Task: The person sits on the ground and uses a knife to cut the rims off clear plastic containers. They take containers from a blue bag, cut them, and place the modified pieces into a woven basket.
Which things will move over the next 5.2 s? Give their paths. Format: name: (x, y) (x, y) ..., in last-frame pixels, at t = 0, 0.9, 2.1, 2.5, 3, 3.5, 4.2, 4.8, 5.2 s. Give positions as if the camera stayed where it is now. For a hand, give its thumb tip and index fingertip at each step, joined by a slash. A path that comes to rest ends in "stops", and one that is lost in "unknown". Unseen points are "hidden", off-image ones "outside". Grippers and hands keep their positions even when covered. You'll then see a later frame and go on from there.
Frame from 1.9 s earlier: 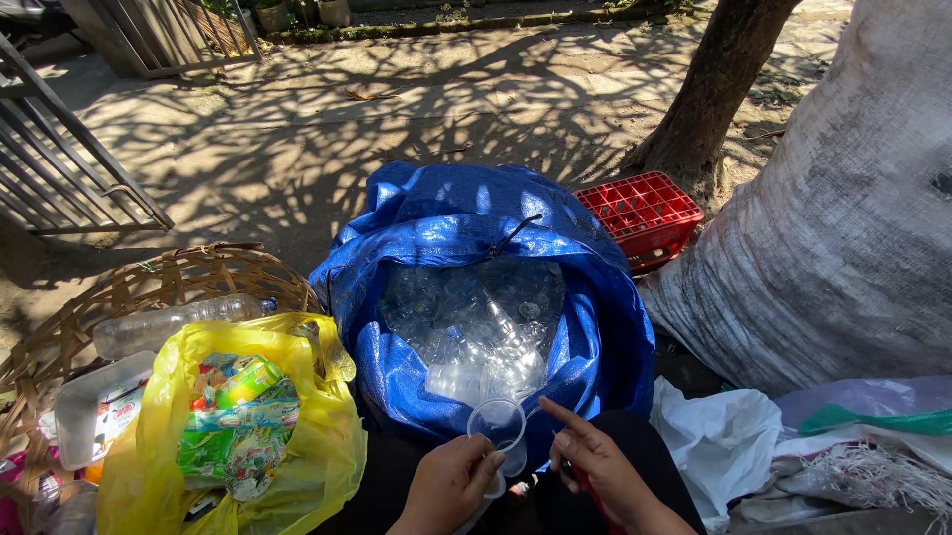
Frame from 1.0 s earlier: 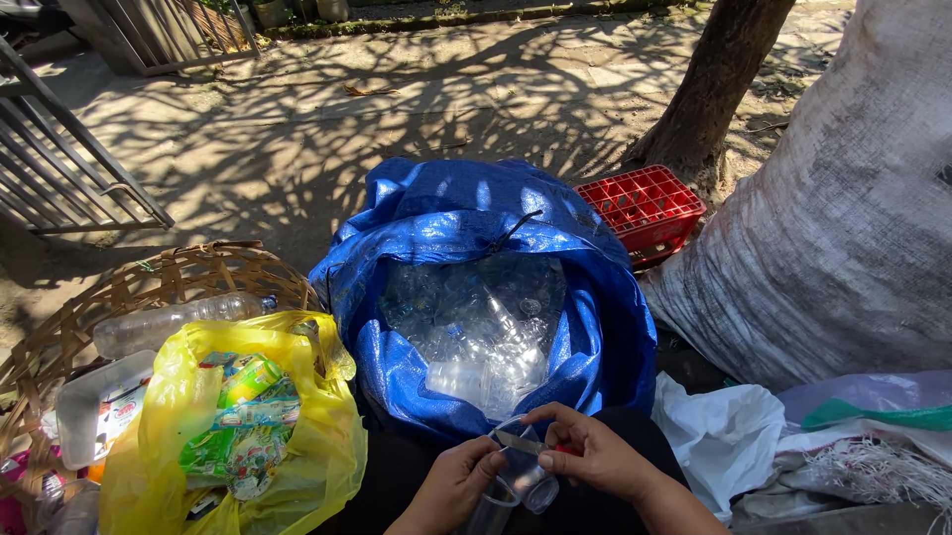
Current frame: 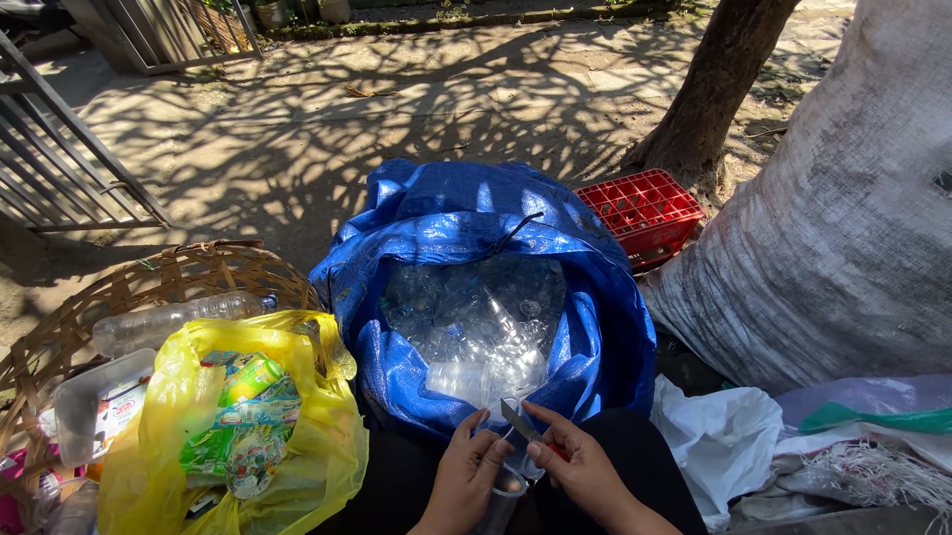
red-handled knife: (541, 440) (549, 441) (575, 451) (599, 474) (588, 454) (548, 473) (554, 463) (534, 459) (536, 482)
clear plastic cup: (513, 443) (523, 455) (533, 465) (520, 433) (547, 421) (477, 452) (496, 469) (474, 503) outside
clear plastic cup: (501, 499) (496, 506) (508, 507) (492, 492) (482, 496) (488, 499) (483, 495) outside outside
left hand: (505, 447)/(509, 455) (507, 455)/(511, 472) (524, 482)/(518, 490) (488, 438)/(506, 451) (442, 505)/(465, 387) (466, 522)/(478, 398) (506, 514)/(493, 414) outside/(431, 501) outside
right hand: (531, 447)/(525, 408) (543, 444)/(531, 406) (561, 440)/(544, 426) (578, 423)/(554, 421) (563, 453)/(543, 421) (514, 500)/(502, 447) (519, 459)/(525, 432) (512, 460)/(503, 453) (514, 466)/(497, 472)

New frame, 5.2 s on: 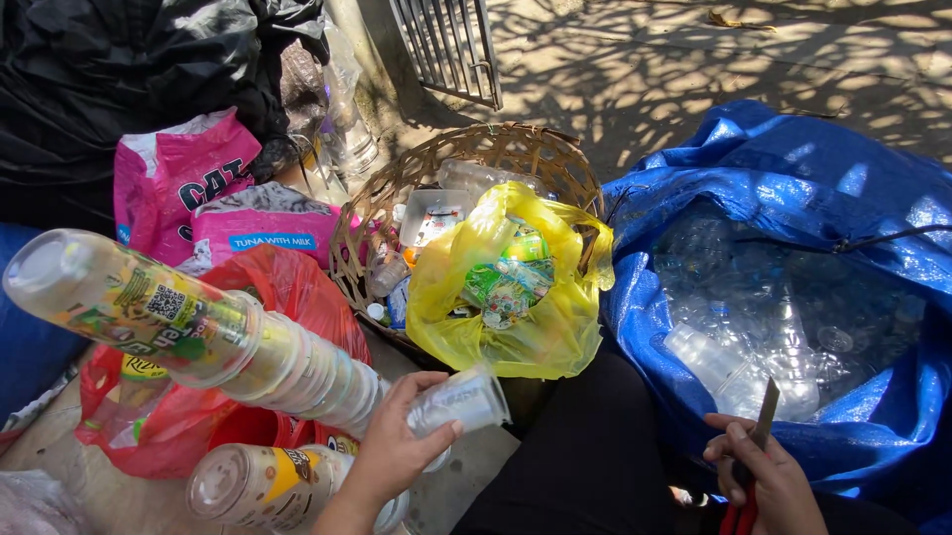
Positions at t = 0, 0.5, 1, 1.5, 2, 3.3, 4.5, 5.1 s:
red-handled knife: (753, 453) (775, 467) (754, 465) (754, 459) (764, 452) (764, 446) (783, 465) (777, 469)
clear plastic cup: (464, 403) (425, 438) (431, 438) (421, 418) hidden hidden hidden hidden
clear plastic cup: (446, 409) (429, 445) (435, 444) (426, 422) hidden hidden hidden hidden
clear plastic cup: hidden hidden hidden hidden hidden (710, 396) (709, 385) (657, 371)
left hand: (453, 430)/(442, 383) (406, 432)/(409, 407) (417, 439)/(422, 414) (422, 416)/(413, 386) (679, 373)/(684, 337) (725, 424)/(717, 366) (715, 390)/(675, 354) (634, 338)/(639, 342)
right hand: (739, 425)/(711, 423) (763, 437)/(737, 433) (740, 433)/(720, 428) (748, 418)/(726, 414) (757, 419)/(738, 414) (726, 429)/(721, 422) (768, 422)/(763, 417) (755, 436)/(758, 428)

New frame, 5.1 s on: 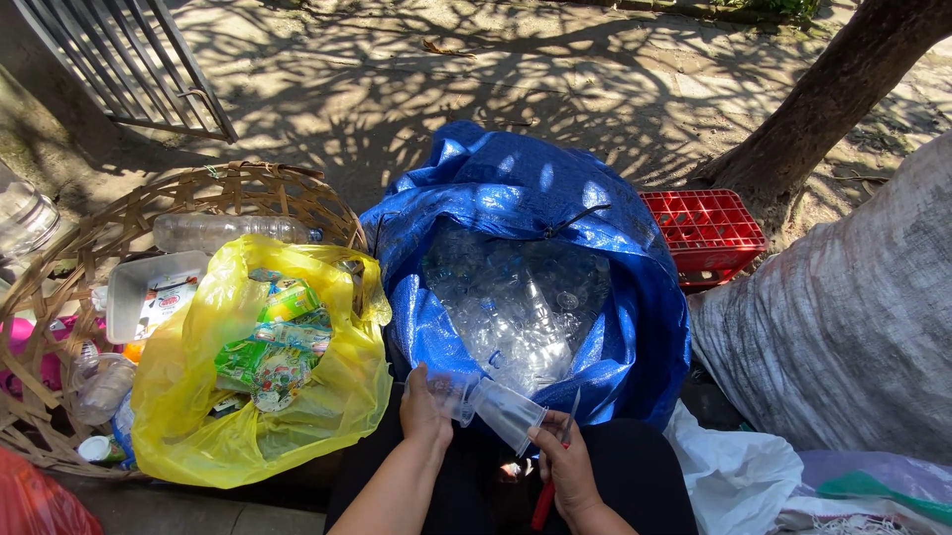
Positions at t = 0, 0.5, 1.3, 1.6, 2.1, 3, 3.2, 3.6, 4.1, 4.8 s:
red-handled knife: (559, 453) (560, 450) (560, 449) (561, 450) (554, 449) (557, 446) (548, 444) stops
clear plastic cup: (509, 415) (510, 404) (508, 395) (514, 395) (518, 394) (515, 390) (494, 392) stops
clear plastic cup: (449, 394) (481, 386) (487, 373) (491, 368) (509, 376) (507, 372) (483, 381) stops
left hand: (419, 368)/(426, 369) (468, 373)/(472, 364) (526, 430)/(447, 357) (527, 425)/(472, 355) (513, 399)/(507, 371) (524, 415)/(479, 379) (514, 407)/(494, 388) (521, 421)/(478, 388) (514, 420)/(445, 369) (523, 416)/(444, 357)
right hand: (536, 431)/(540, 418) (534, 421)/(543, 408) (537, 418)/(536, 417) (542, 418)/(540, 416) (537, 427)/(535, 421) (535, 417)/(532, 429) (517, 424)/(512, 420) (518, 436)/(512, 430) (519, 426)/(516, 431) (523, 430)/(516, 428)

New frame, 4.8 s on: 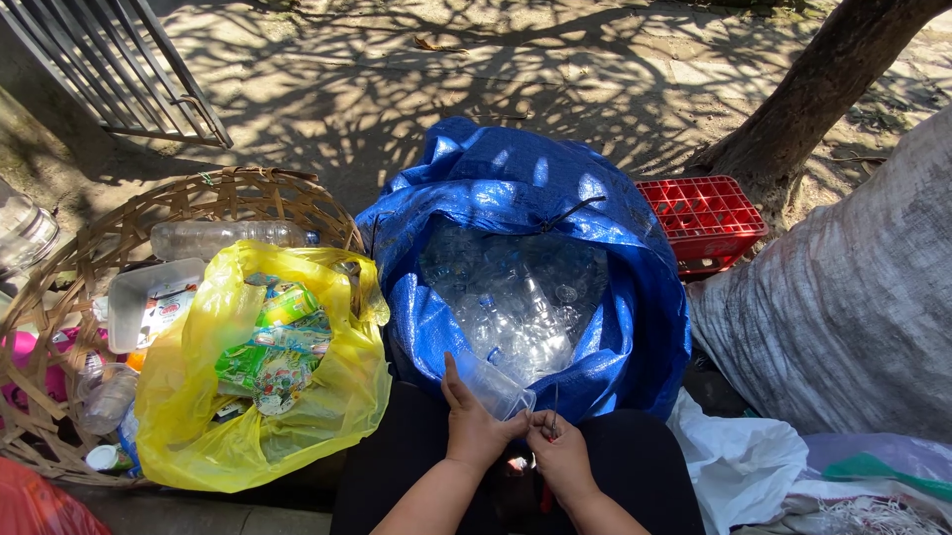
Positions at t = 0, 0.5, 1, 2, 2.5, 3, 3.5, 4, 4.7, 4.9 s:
red-handled knife: (549, 438) (546, 440) (554, 438) (563, 450) (581, 453) (584, 448) (573, 458) (518, 449) (524, 453) (525, 460)
clear plastic cup: (498, 391) (501, 390) (508, 393) (526, 407) (561, 400) (559, 390) (508, 396) (493, 406) (492, 424) (489, 435)
clear plastic cup: (482, 377) (486, 379) (490, 382) (470, 375) (476, 343) (486, 341) (486, 341) (486, 341) hidden hidden
left hand: (526, 415)/(445, 358) (522, 415)/(443, 353) (534, 419)/(448, 358) (505, 392)/(418, 361) (486, 369)/(455, 349) (478, 379)/(467, 361) (524, 416)/(501, 373) (502, 407)/(493, 370) (497, 458)/(495, 404) (492, 471)/(495, 420)
right hand: (527, 428)/(520, 426) (527, 431)/(523, 434) (532, 426)/(530, 428) (545, 418)/(543, 423) (583, 412)/(579, 414) (570, 409)/(568, 407) (581, 404)/(552, 398) (507, 443)/(516, 405) (521, 459)/(514, 424) (520, 466)/(509, 430)

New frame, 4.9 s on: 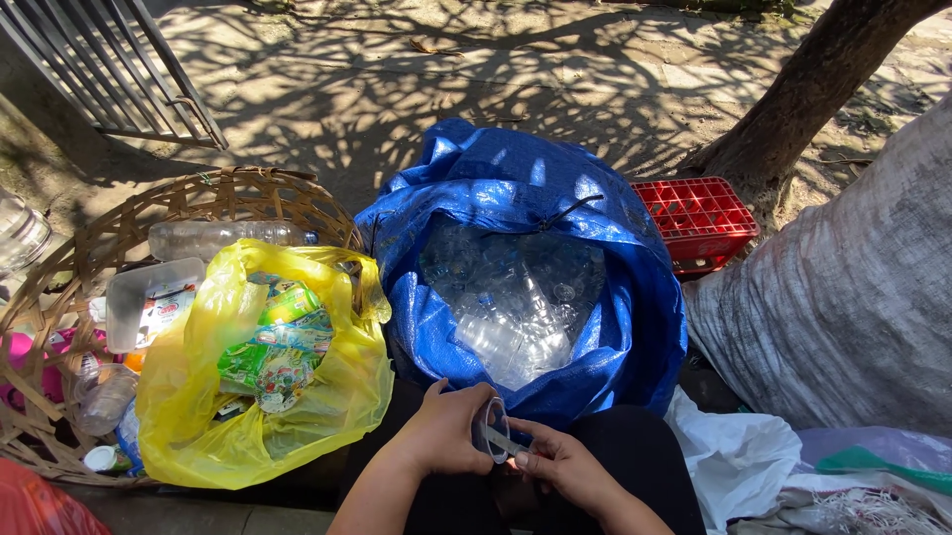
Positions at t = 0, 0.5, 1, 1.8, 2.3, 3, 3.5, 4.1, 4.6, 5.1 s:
red-handled knife: (524, 453) (529, 455) (537, 451) (539, 431) (543, 444) (551, 449) (559, 446) (576, 426) (557, 438) (547, 423)
clear plastic cup: (488, 428) (486, 424) (497, 441) (506, 409) (504, 409) (504, 423) (507, 433) (498, 419) (498, 446) (504, 452)
left hand: (491, 464)/(494, 414) (491, 460)/(492, 411) (498, 477)/(502, 433) (542, 448)/(511, 356) (526, 446)/(513, 375) (528, 466)/(518, 385) (524, 475)/(525, 406) (501, 451)/(503, 366) (489, 370)/(514, 396) (515, 403)/(518, 405)
right hand: (518, 458)/(507, 424) (527, 470)/(509, 435) (534, 463)/(514, 431) (538, 435)/(524, 407) (542, 443)/(531, 412) (552, 453)/(536, 420) (552, 450)/(537, 418) (576, 421)/(558, 400) (553, 438)/(527, 399) (555, 433)/(530, 400)

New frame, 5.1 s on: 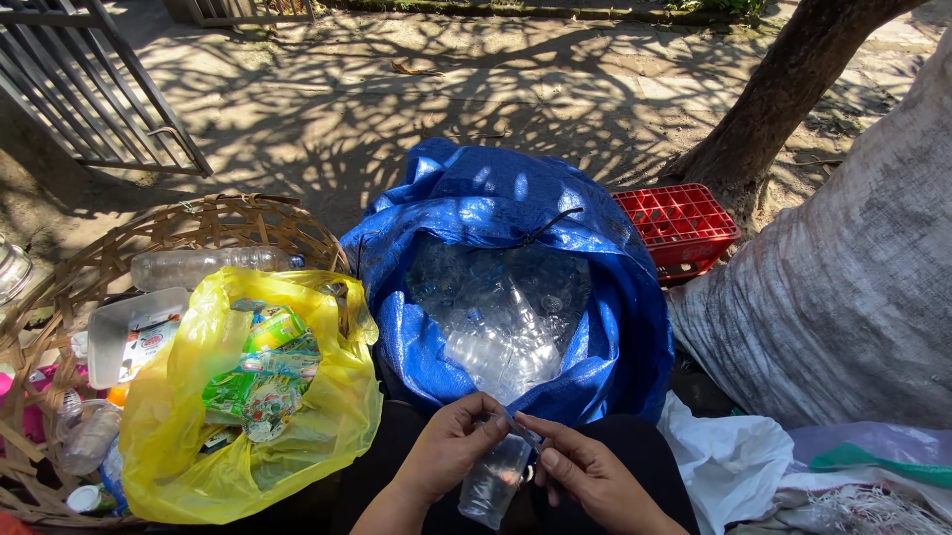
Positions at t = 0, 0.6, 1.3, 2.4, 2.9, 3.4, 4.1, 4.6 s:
red-handled knife: (537, 441) (532, 440) (529, 429) (532, 417) (529, 423) (529, 418) (533, 412) (536, 433)
clear plastic cup: (495, 474) (492, 464) (494, 417) (499, 412) (497, 411) (498, 411) (503, 412) (503, 417)
left hand: (504, 424)/(507, 425) (503, 428)/(501, 428) (515, 429)/(512, 430) (525, 427)/(520, 425) (518, 427)/(514, 426) (522, 428)/(518, 429) (527, 435)/(524, 434) (529, 438)/(525, 438)
right hand: (545, 452)/(519, 420) (538, 449)/(515, 419) (534, 441)/(530, 397) (538, 426)/(531, 392) (537, 434)/(528, 396) (539, 432)/(532, 392) (543, 423)/(532, 393) (542, 422)/(527, 395)

